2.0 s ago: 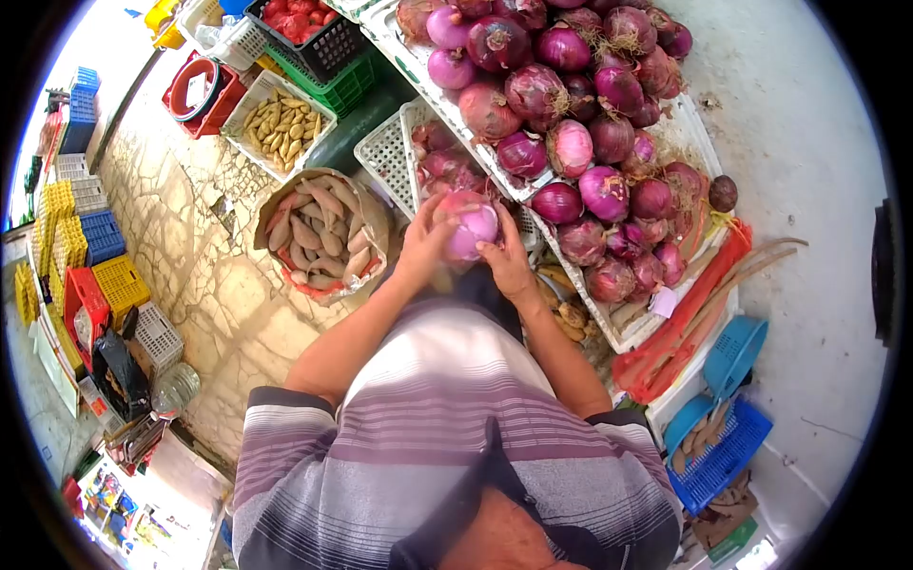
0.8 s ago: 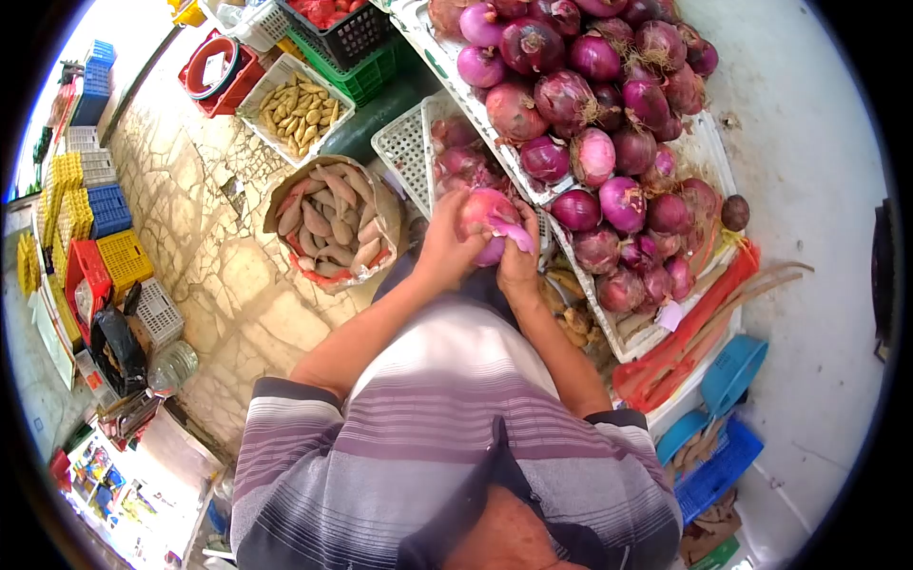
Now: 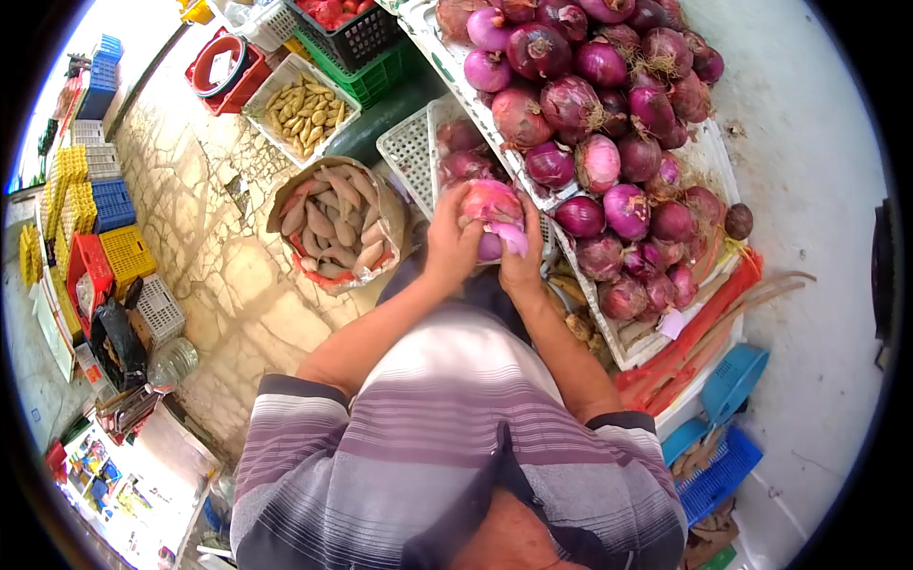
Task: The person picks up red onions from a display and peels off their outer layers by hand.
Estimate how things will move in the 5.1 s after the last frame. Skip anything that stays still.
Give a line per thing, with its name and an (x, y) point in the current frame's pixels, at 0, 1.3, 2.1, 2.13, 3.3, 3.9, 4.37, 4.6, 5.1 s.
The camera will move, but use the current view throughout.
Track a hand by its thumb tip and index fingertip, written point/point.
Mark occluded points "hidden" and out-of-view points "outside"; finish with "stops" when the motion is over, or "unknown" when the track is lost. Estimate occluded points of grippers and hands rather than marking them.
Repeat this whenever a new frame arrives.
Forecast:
large pink-purple onion: (491, 218) (489, 211) (498, 239) (496, 240) (511, 259) (505, 238) (489, 213) stops
left hand: (476, 220)/(468, 186) (463, 205)/(469, 183) (491, 242)/(480, 216) (490, 240)/(480, 216) (493, 223)/(474, 218) (515, 242)/(498, 201) (488, 220)/(475, 181) (495, 222)/(475, 183) (504, 233)/(470, 182)
right hand: (499, 229)/(524, 195) (498, 219)/(514, 188) (498, 228)/(508, 205) (500, 229)/(506, 206) (536, 244)/(525, 224) (521, 224)/(527, 203) (514, 220)/(519, 189) (517, 218)/(518, 189) (527, 209)/(517, 193)

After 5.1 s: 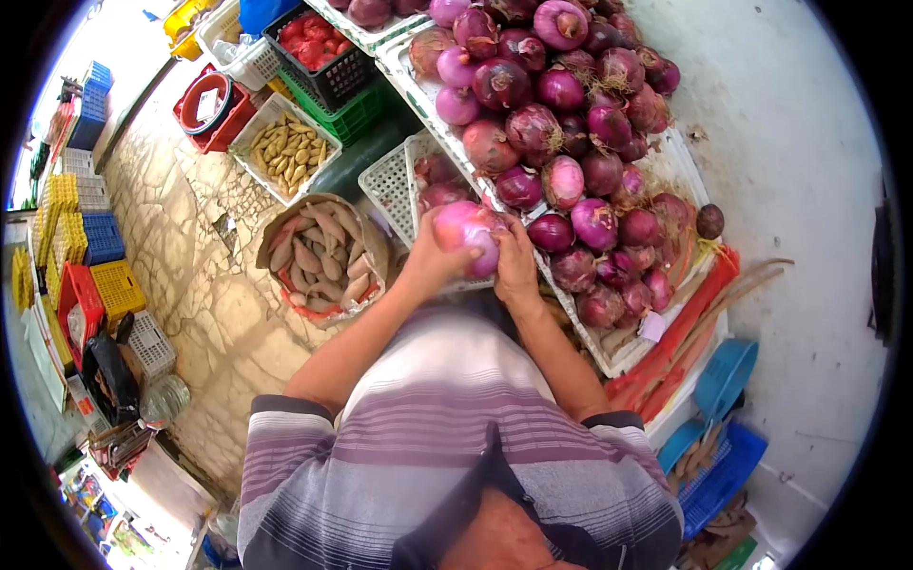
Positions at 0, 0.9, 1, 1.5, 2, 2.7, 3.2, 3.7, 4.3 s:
large pink-purple onion: (468, 237) (452, 249) (451, 252) (453, 252) (472, 243) (463, 243) (468, 251) (465, 255) (448, 257)
left hand: (478, 251)/(446, 209) (449, 263)/(431, 218) (434, 256)/(439, 217) (436, 247)/(448, 220) (470, 257)/(450, 210) (466, 248)/(441, 210) (464, 256)/(442, 221) (450, 241)/(447, 222) (428, 232)/(453, 229)
right hand: (498, 228)/(489, 215) (484, 226)/(475, 220) (482, 231)/(478, 226) (494, 249)/(497, 240) (496, 242)/(493, 223) (480, 247)/(485, 225) (496, 232)/(478, 227) (494, 231)/(483, 233) (482, 250)/(469, 250)

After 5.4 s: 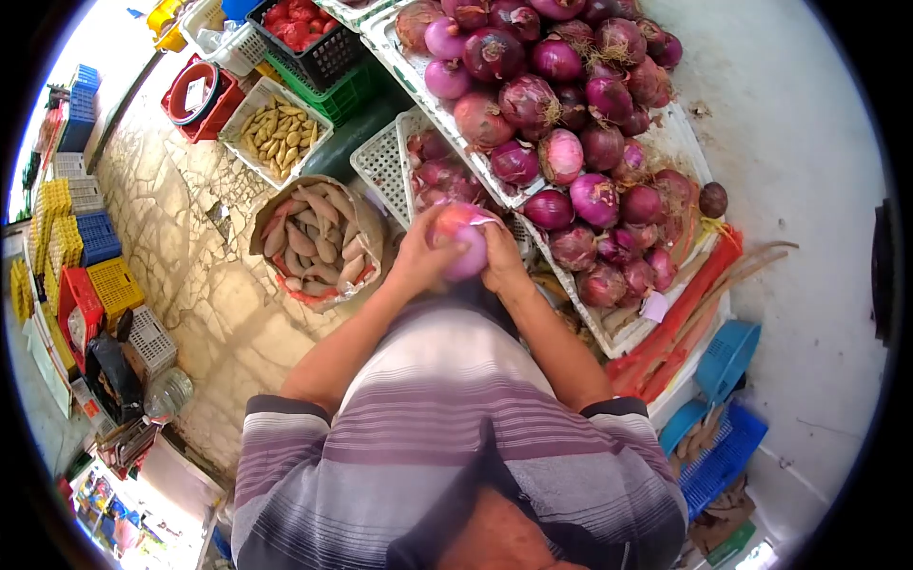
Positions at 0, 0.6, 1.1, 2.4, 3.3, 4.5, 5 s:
large pink-purple onion: (461, 241) (454, 218) (459, 219) (448, 233) (457, 219) (443, 226) (430, 230)
left hand: (462, 245)/(441, 207) (445, 222)/(430, 188) (440, 219)/(429, 194) (432, 222)/(435, 192) (447, 219)/(435, 193) (431, 215)/(428, 197) (400, 207)/(427, 202)
right hand: (468, 234)/(468, 212) (475, 222)/(486, 194) (486, 207)/(479, 194) (470, 220)/(460, 201) (479, 210)/(473, 200) (478, 219)/(463, 219) (461, 235)/(453, 232)

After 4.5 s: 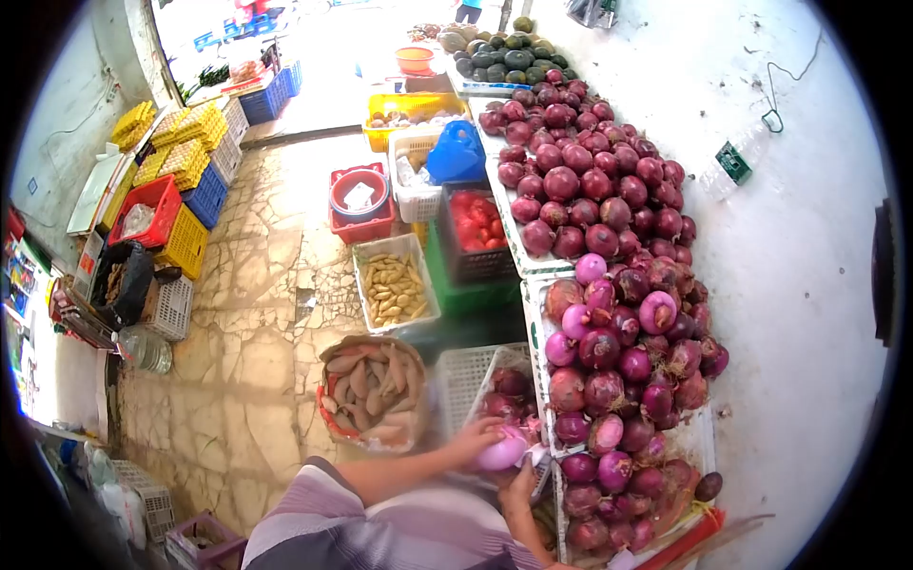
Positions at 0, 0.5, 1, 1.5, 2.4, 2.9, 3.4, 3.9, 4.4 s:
left hand: (499, 435)/(501, 422) (483, 419)/(499, 425) (490, 419)/(508, 424) (498, 421)/(509, 418) (503, 424)/(507, 420) (502, 427)/(503, 420) (504, 434)/(506, 426) (503, 427)/(508, 424) (509, 436)/(514, 426)
right hand: (528, 453)/(516, 449) (506, 458)/(501, 454) (506, 457)/(500, 450) (532, 459)/(530, 458) (517, 448)/(522, 434) (523, 444)/(521, 437) (531, 450)/(521, 441) (529, 461)/(533, 445) (524, 459)/(536, 442)

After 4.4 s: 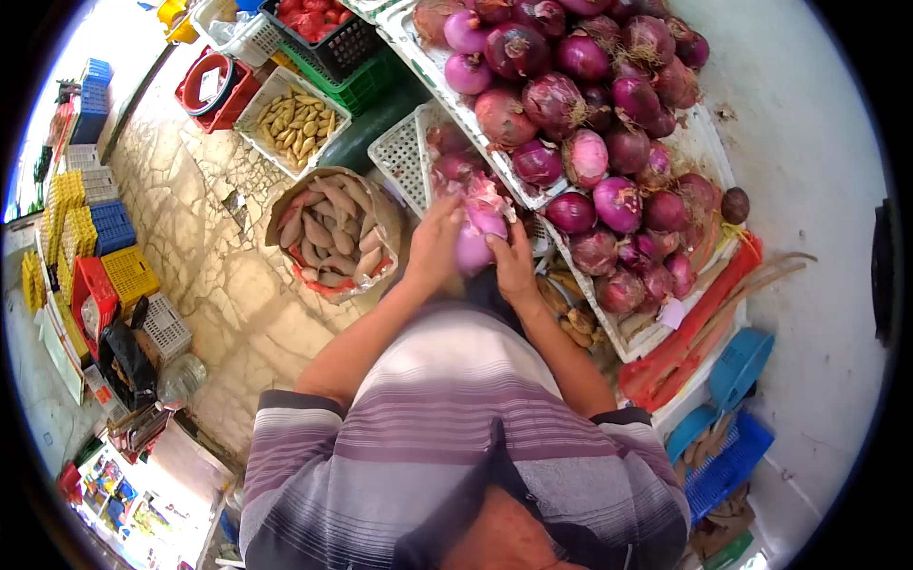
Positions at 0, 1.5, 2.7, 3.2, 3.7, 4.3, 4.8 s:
large pink-purple onion: (479, 235) (463, 227) (483, 233) (478, 237) (441, 227) (455, 239) (432, 245)
left hand: (454, 215)/(457, 198) (442, 203)/(454, 192) (489, 241)/(466, 197) (462, 226)/(462, 199) (414, 208)/(444, 196) (432, 211)/(460, 208) (412, 218)/(431, 218)
right hand: (491, 235)/(497, 205) (511, 230)/(508, 224) (509, 216)/(493, 203) (503, 211)/(487, 205) (500, 225)/(490, 232) (471, 238)/(479, 212) (459, 251)/(467, 240)

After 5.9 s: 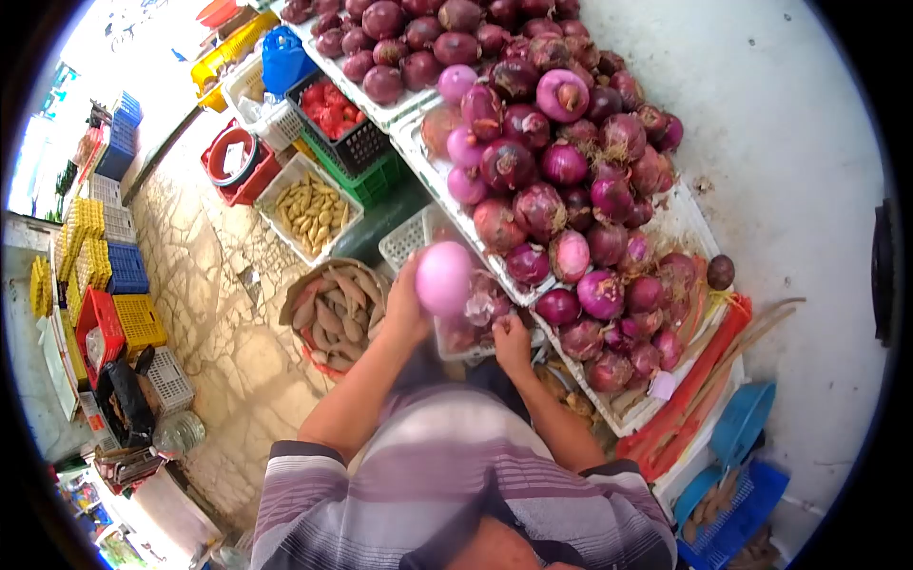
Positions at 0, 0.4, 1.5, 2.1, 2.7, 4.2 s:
large pink-purple onion: (445, 278) (481, 56) (499, 35) (499, 35) (499, 35) hidden
dark dry-skinned red onion: (720, 271) (720, 271) (720, 271) (724, 265) (664, 267) (485, 311)
left hand: (412, 253)/(434, 248) (456, 22)/(460, 25) (405, 117)/(404, 116) (398, 278)/(397, 275) (675, 297)/(668, 231) (473, 304)/(486, 282)
right hand: (494, 326)/(497, 322) (515, 359)/(516, 354) (725, 302)/(728, 301) (718, 265)/(740, 260) (699, 281)/(677, 243) (501, 311)/(502, 278)

